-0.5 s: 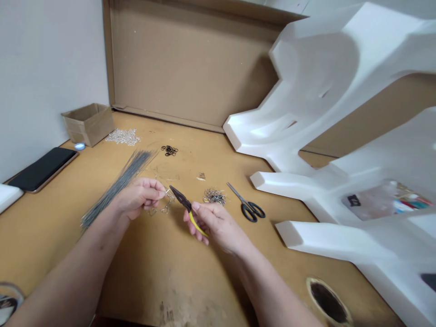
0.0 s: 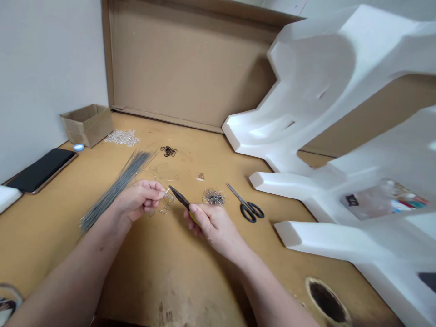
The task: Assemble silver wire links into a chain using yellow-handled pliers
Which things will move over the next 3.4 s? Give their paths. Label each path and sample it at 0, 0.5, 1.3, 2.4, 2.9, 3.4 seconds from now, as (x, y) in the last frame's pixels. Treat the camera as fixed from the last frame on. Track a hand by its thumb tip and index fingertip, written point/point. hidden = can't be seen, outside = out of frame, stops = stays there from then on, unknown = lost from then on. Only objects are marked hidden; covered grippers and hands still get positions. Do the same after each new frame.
yellow-handled pliers: (189, 207) (190, 202) (183, 227) (180, 234) stops
single silver wire link: (167, 191) (168, 189) (167, 181) (184, 200) stops
left hand: (168, 196)/(161, 195) (168, 194)/(161, 194) (172, 186)/(164, 187) (185, 195)/(176, 195) (181, 192)/(174, 191) (184, 197)/(178, 196)
right hand: (189, 203)/(189, 226) (189, 204)/(192, 219) (185, 233)/(179, 228) (191, 205)/(188, 205) (191, 198)/(193, 202) (199, 194)/(195, 196)

